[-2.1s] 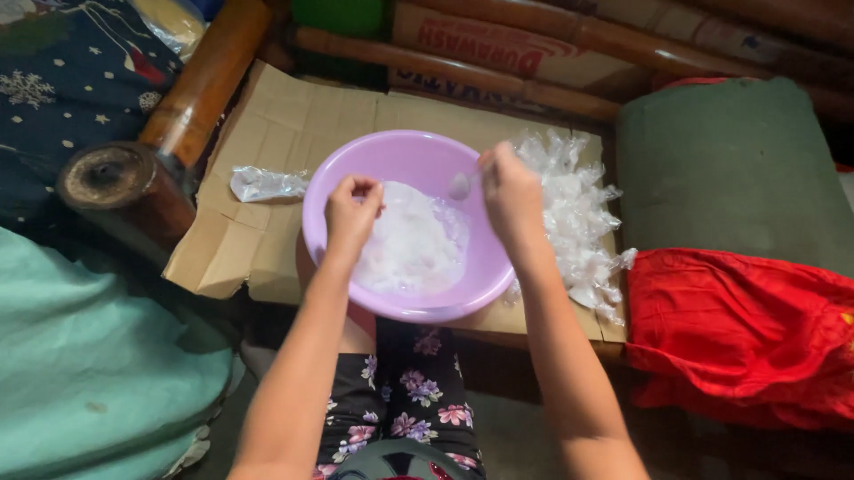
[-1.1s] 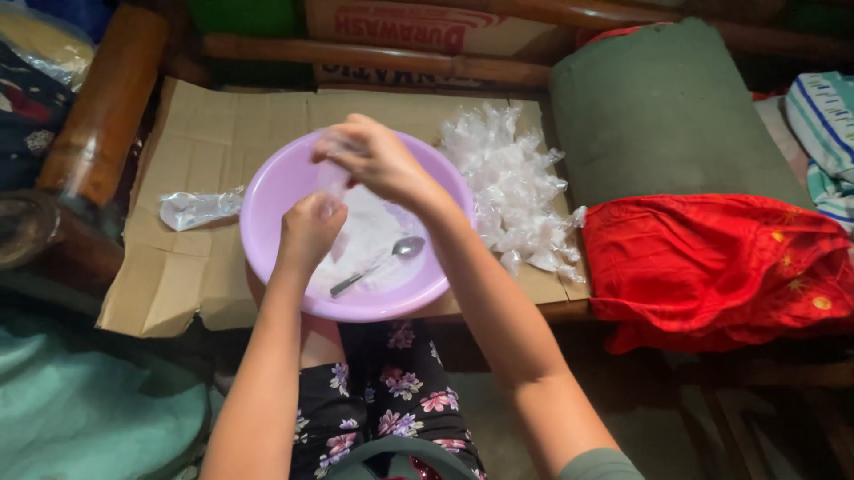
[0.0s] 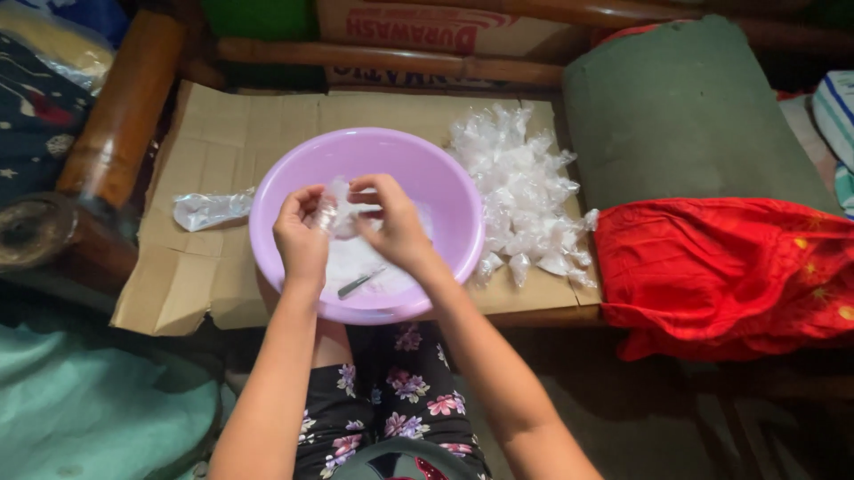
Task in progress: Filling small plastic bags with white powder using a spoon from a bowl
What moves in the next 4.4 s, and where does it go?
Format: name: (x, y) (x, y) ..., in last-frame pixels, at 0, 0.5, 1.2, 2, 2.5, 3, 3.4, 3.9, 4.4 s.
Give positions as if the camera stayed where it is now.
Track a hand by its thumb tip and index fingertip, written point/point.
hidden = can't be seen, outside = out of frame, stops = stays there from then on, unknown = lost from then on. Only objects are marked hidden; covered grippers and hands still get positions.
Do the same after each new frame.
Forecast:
small clear plastic bag: (336, 211) (367, 225) (404, 183) hidden hidden hidden hidden hidden hidden
small clear plastic bag: hidden hidden hidden hidden (370, 182) (393, 215) (371, 262) (366, 268) (318, 252)
left hand: (330, 196)/(319, 188) (368, 226)/(361, 208) (369, 236)/(352, 204) (337, 269)/(338, 263) (337, 268)/(337, 264) (335, 269)/(333, 263) (367, 252)/(357, 242) (372, 245)/(363, 235) (289, 219)/(278, 213)
right hand: (354, 220)/(352, 188) (372, 212)/(373, 208) (444, 151)/(434, 153) (418, 224)/(415, 216) (388, 141)/(386, 131) (398, 186)/(400, 181) (359, 228)/(365, 243) (354, 226)/(370, 245) (384, 306)/(387, 276)

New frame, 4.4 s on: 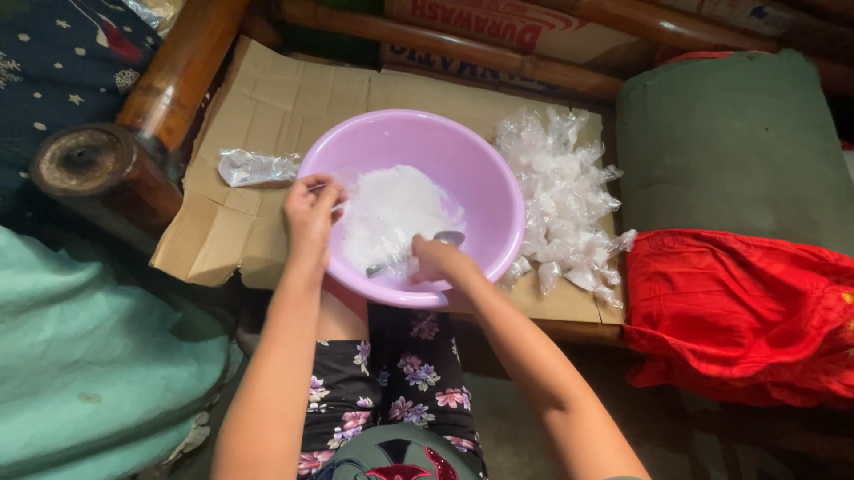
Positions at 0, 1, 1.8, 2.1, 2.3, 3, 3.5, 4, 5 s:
metal spoon: (407, 259) (419, 250) (449, 202) (497, 205) (514, 204) (449, 161) (436, 220) (530, 172) (445, 145)
small clear plastic bag: (360, 223) (339, 203) (381, 222) (411, 232) (437, 232) (389, 234) (366, 196) (430, 206) (408, 208)
left hand: (338, 186)/(328, 178) (323, 192)/(314, 174) (369, 213)/(370, 198) (401, 213)/(397, 201) (429, 215)/(426, 213) (368, 206)/(369, 207) (353, 158)/(352, 159) (420, 173)/(418, 170) (395, 175)/(390, 176)
right hand: (410, 288)/(416, 258) (398, 274)/(384, 263) (464, 184)/(457, 187) (535, 182)/(522, 185) (557, 185)/(543, 185) (452, 155)/(451, 147) (459, 199)/(454, 203) (584, 150)/(574, 154) (455, 129)/(452, 121)

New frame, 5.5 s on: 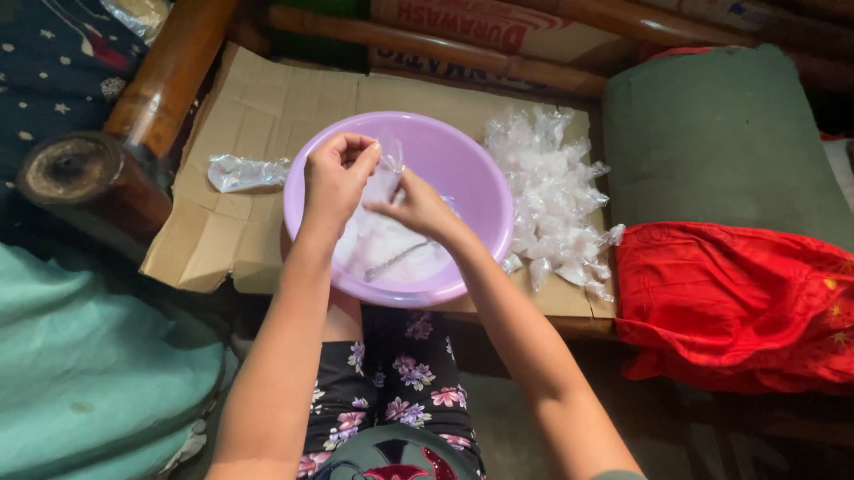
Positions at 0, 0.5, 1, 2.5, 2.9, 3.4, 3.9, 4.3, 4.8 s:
small clear plastic bag: (378, 180) (386, 170) (414, 212) (576, 248) hidden hidden hidden hidden hidden
small clear plastic bag: hidden hidden hidden (411, 204) (411, 204) (434, 211) (413, 213) (395, 213) (398, 213)
left hand: (378, 148)/(376, 145) (400, 200)/(391, 191) (410, 206)/(413, 187) (350, 219)/(350, 216) (356, 243)/(354, 240) (359, 243)/(355, 243) (387, 217)/(365, 195) (405, 210)/(389, 197) (389, 196)/(387, 199)
right hand: (363, 208)/(379, 172) (374, 158)/(378, 141) (404, 216)/(402, 207) (583, 234)/(586, 228) (479, 212)/(476, 192) (436, 188)/(439, 181) (399, 195)/(409, 184) (396, 206)/(403, 196) (402, 201)/(412, 196)

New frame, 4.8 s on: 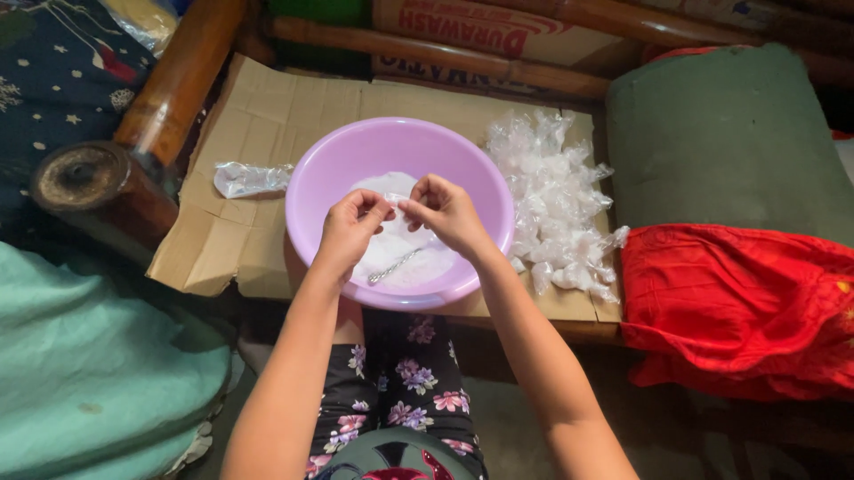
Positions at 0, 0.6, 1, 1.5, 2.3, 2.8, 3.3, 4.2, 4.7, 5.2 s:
metal spoon: (403, 259) (403, 259) (418, 246) (444, 199) (468, 193) hidden hidden (409, 250) stops
small clear plastic bag: (395, 219) (358, 184) (315, 207) (333, 214) (431, 229) (379, 238) (367, 176) (407, 169) (418, 230) (388, 208)
left hand: (388, 202)/(386, 205) (330, 179)/(324, 179) (302, 183)/(291, 176) (312, 191)/(309, 191) (419, 200)/(419, 202) (370, 203)/(370, 206) (356, 131)/(355, 132) (389, 206)/(377, 203) (410, 216)/(412, 199) (389, 195)/(389, 189)
right hand: (400, 207)/(410, 203) (382, 224)/(381, 217) (378, 266)/(373, 268) (477, 175)/(471, 182) (501, 167)/(493, 176) (377, 159)/(375, 165) (413, 262)/(413, 223) (421, 137)/(428, 127) (402, 200)/(404, 193) (385, 218)/(393, 211)

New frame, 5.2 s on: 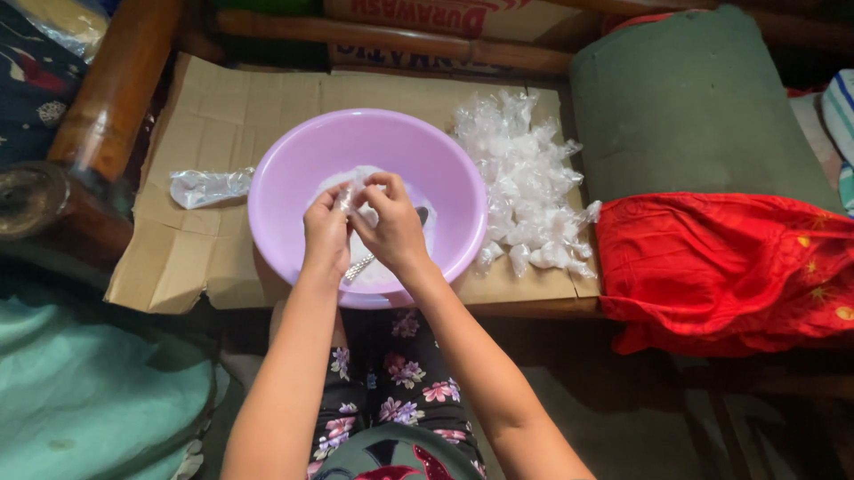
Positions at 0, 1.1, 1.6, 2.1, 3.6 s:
small clear plastic bag: (352, 203) (496, 89) hidden hidden hidden
left hand: (355, 189)/(355, 183) (338, 242)/(336, 232) (349, 252)/(347, 248) (352, 248)/(349, 248) (330, 240)/(331, 233)
right hand: (352, 213)/(359, 205) (519, 74)/(518, 81) (379, 229)/(371, 222) (361, 271)/(348, 263) (429, 236)/(434, 233)

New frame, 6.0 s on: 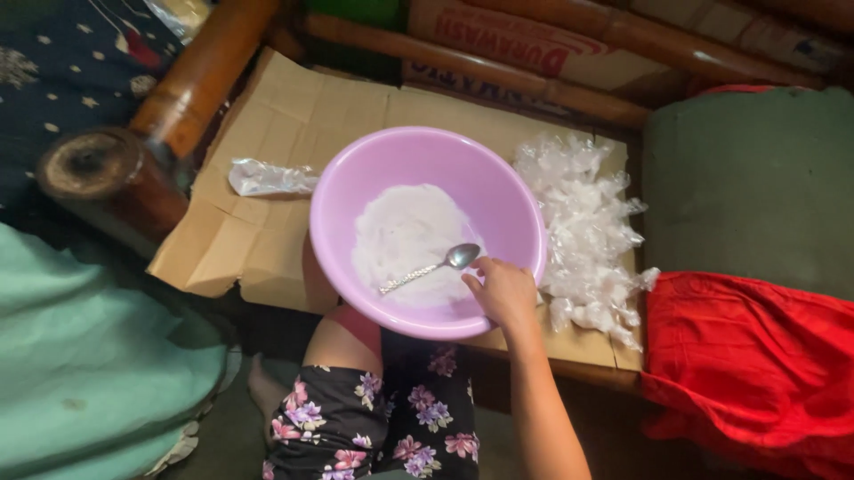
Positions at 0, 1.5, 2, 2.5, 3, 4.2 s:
metal spoon: (431, 268) (431, 268) (431, 268) (431, 268) (431, 268) (489, 229)
small clear plastic bag: hidden hidden (359, 227) (364, 266) (342, 267) (348, 272)
left hand: (171, 446)/(176, 436) (276, 154)/(276, 153) (360, 211)/(354, 213) (357, 248)/(354, 251) (344, 262)/(323, 244) (335, 253)/(331, 248)
right hand: (469, 277)/(474, 269) (465, 278)/(470, 269) (362, 217)/(376, 185) (379, 241)/(393, 227) (359, 240)/(353, 219) (509, 200)/(508, 212)

